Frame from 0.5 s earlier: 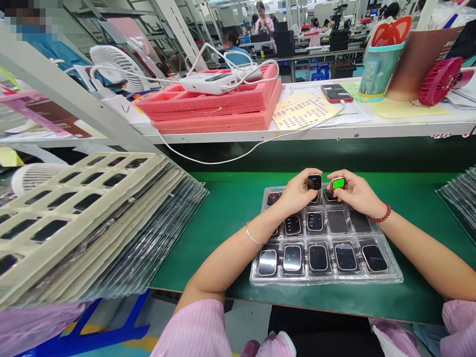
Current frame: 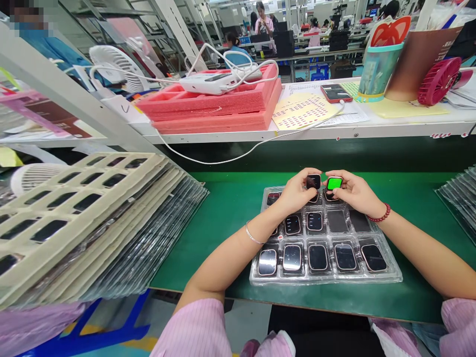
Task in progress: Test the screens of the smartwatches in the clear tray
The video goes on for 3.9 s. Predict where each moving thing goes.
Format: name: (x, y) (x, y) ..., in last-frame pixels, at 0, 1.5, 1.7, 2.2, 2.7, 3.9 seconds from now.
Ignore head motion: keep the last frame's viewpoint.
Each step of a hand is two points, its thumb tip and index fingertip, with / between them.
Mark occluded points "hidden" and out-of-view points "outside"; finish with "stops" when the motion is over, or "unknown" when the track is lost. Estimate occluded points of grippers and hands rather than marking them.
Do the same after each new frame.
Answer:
pink-cased smartwatch: (334, 183) (341, 173) (333, 181) (338, 184) stops
left hand: (316, 191)/(321, 175) (307, 164)/(322, 180) (319, 190)/(317, 169) stops
right hand: (332, 191)/(325, 176) (346, 163)/(330, 179) (331, 191)/(329, 173) stops

